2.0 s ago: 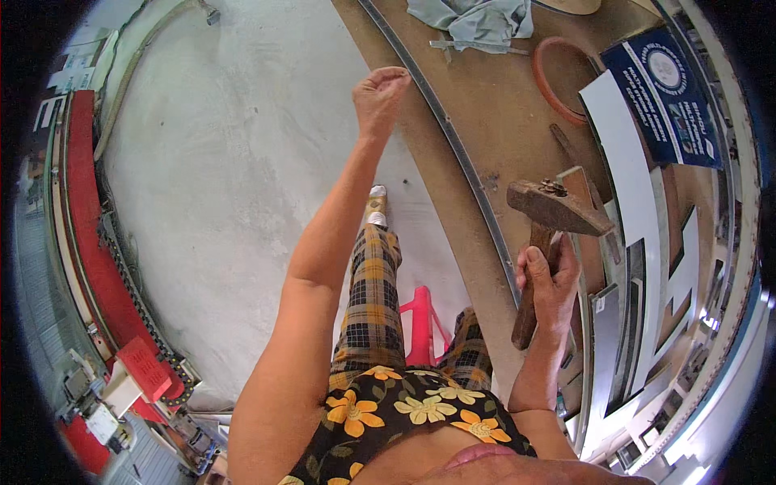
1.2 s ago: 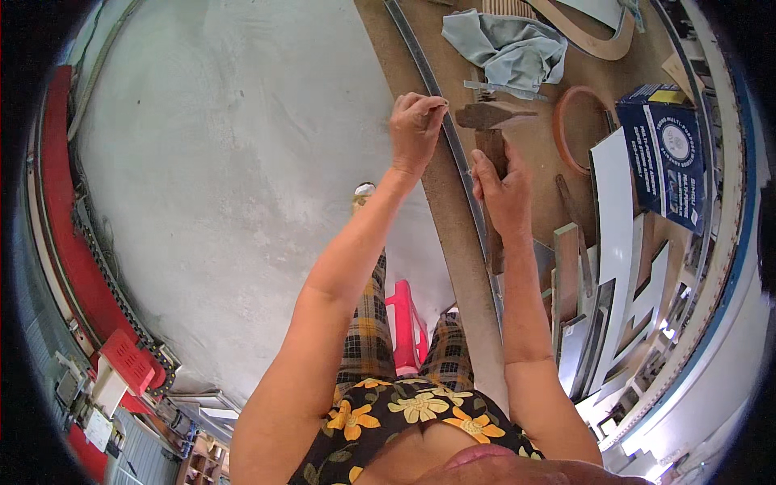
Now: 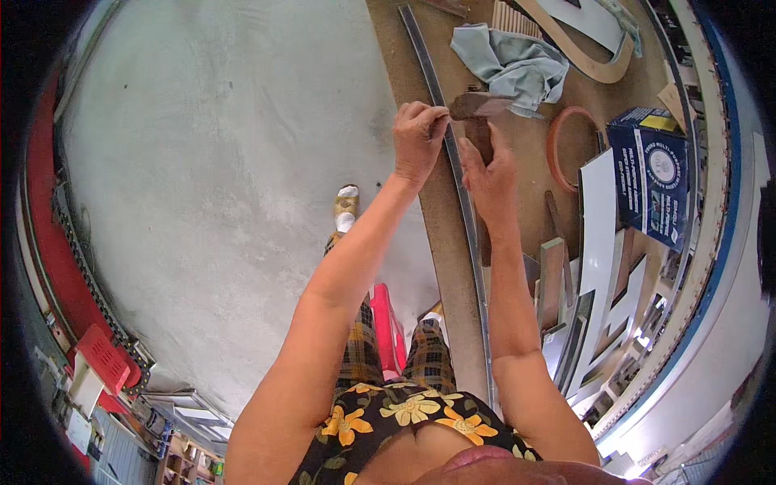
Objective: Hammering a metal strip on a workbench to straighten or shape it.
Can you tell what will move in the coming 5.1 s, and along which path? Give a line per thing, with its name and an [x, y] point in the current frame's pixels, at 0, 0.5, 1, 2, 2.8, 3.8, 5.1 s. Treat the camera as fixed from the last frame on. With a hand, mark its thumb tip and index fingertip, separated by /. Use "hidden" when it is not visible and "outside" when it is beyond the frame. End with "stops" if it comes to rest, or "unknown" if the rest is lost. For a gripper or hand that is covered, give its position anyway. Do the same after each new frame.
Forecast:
wooden-handled hammer: [478, 125] [480, 125] [479, 132] [414, 387] [429, 402] [478, 236] [455, 69]
left hand: [445, 115]/[443, 110] [442, 115]/[442, 108] [446, 124]/[446, 118] [501, 342]/[504, 342] [503, 349]/[502, 346] [407, 52]/[409, 48] [423, 57]/[423, 51]
right hand: [459, 142]/[473, 126] [462, 143]/[479, 125] [460, 153]/[484, 136] [405, 392]/[421, 381] [417, 413]/[426, 402] [459, 254]/[481, 234] [432, 79]/[447, 81]

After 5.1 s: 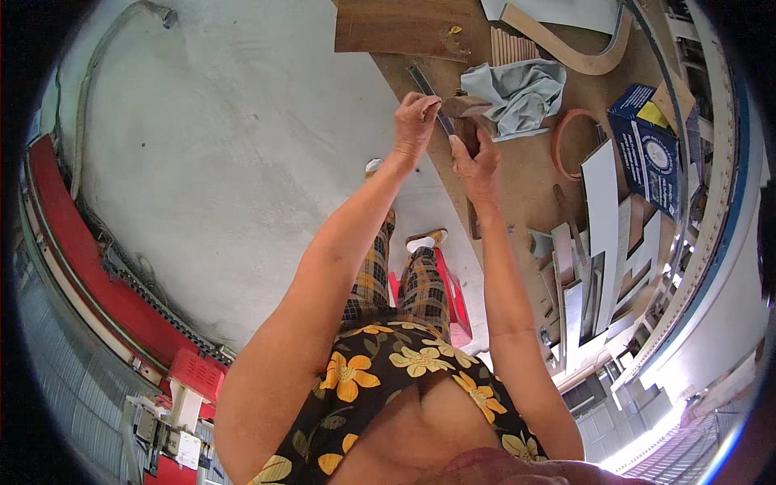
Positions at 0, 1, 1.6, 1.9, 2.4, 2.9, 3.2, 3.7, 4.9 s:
wooden-handled hammer: [467, 120] [462, 117] [455, 118] [451, 114] [441, 245] [461, 322] [458, 340] [432, 353] [480, 370]
left hand: [438, 104]/[437, 99] [435, 107]/[435, 101] [432, 108]/[434, 101] [433, 107]/[435, 101] [422, 104]/[422, 89] [435, 210]/[443, 190] [475, 267]/[487, 258] [487, 260]/[500, 259] [470, 295]/[479, 290]
right hand: [451, 139]/[462, 128] [447, 132]/[460, 120] [444, 133]/[456, 124] [439, 131]/[454, 122] [436, 261]/[447, 235] [455, 331]/[464, 322] [450, 347]/[456, 342] [421, 359]/[421, 356] [474, 376]/[476, 373]

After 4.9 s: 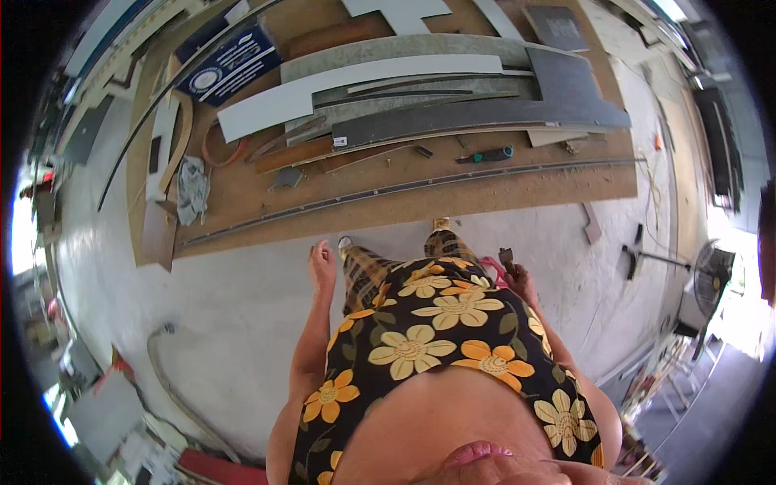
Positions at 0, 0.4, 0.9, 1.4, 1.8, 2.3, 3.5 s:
wooden-handled hammer: [507, 261] [507, 230] [528, 252] [562, 246] [562, 244] [548, 224] [553, 222]
red plastic stool: [492, 270] [492, 270] [471, 258] [483, 269] [506, 263] [510, 227] hidden
left hand: [328, 251]/[325, 241] [395, 259]/[392, 251] [475, 259]/[478, 256] [526, 280]/[523, 285] [528, 274]/[527, 274] [532, 240]/[535, 232] [517, 186]/[513, 181]
right hand: [506, 274]/[511, 267] [510, 242]/[513, 233] [524, 261]/[526, 251] [559, 252]/[558, 244] [561, 249]/[559, 240] [549, 231]/[548, 222] [550, 230]/[548, 218]

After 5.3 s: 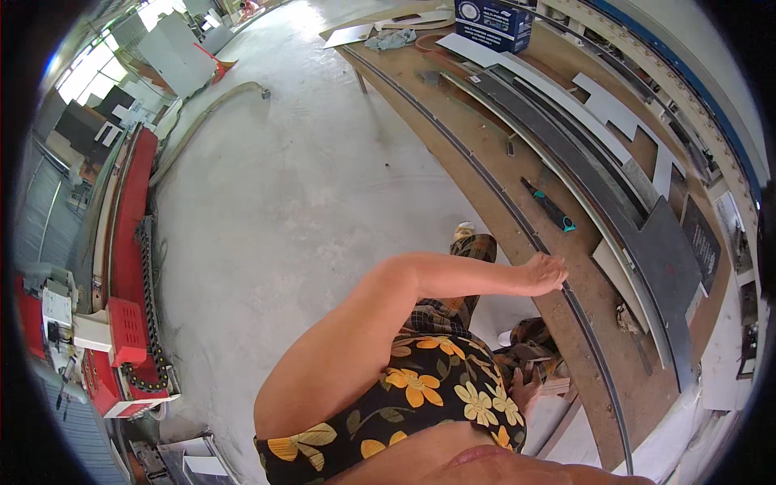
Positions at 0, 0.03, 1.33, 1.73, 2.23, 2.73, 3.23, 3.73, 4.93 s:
long narrow gray metal strip: [524, 221] [524, 220] [537, 195] [519, 190] [518, 205] [507, 207] [509, 201] [505, 173] [480, 202]
left hand: [554, 292]/[551, 279] [555, 291]/[552, 278] [573, 253]/[567, 246] [550, 233]/[549, 230] [545, 243]/[545, 232] [540, 261]/[544, 250] [554, 259]/[554, 248] [539, 217]/[542, 209] [478, 180]/[485, 175]

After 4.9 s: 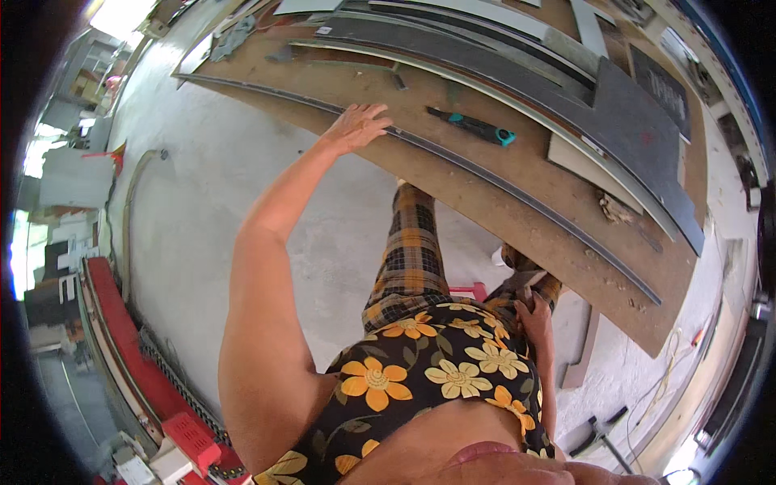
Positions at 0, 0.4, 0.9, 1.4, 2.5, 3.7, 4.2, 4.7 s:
wooden-handled hammer: [525, 291] [524, 289] [526, 299] [521, 291] [499, 190] [485, 157] [484, 160] [490, 157]
long narrow gray metal strip: [406, 137] [404, 136] [423, 140] stops
left hand: [382, 133]/[387, 123] [375, 125]/[376, 113] [356, 77]/[356, 79] [401, 85]/[399, 76] [451, 154]/[449, 151] [464, 163]/[461, 157] stops
right hand: [518, 302]/[523, 299] [519, 303]/[523, 303] [517, 309]/[522, 308] [514, 306]/[522, 299] [491, 207]/[495, 216] [474, 171]/[482, 176] stops

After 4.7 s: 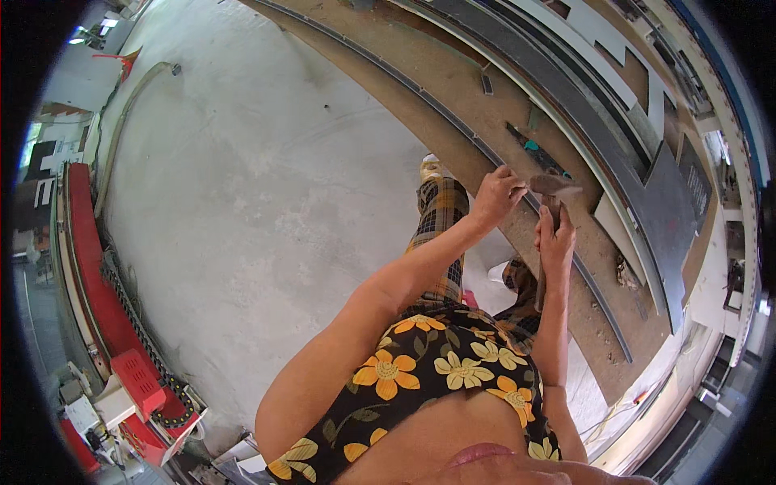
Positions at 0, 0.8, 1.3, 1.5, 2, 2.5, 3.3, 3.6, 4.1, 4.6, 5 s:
wooden-handled hammer: [553, 196] [549, 220] [534, 302] [539, 314] [545, 330] [531, 339] [529, 350] [536, 340] [536, 337] [565, 330] [586, 295]
left hand: [522, 189]/[522, 184] [521, 191]/[521, 188] [512, 184]/[516, 167] [517, 194]/[526, 174] [542, 243]/[552, 239] [608, 347]/[607, 344] [607, 357]/[606, 352] [611, 324]/[616, 319] [563, 223]/[561, 219] [557, 229]/[557, 223] [557, 229]/[557, 224]
right hand: [541, 206]/[542, 207] [539, 234]/[540, 235] [525, 317]/[533, 307] [532, 328]/[537, 320] [537, 342]/[540, 333] [521, 351]/[522, 342] [522, 352]/[523, 342] [524, 347]/[521, 345] [524, 347]/[523, 345] [550, 339]/[548, 336] [574, 303]/[571, 305]

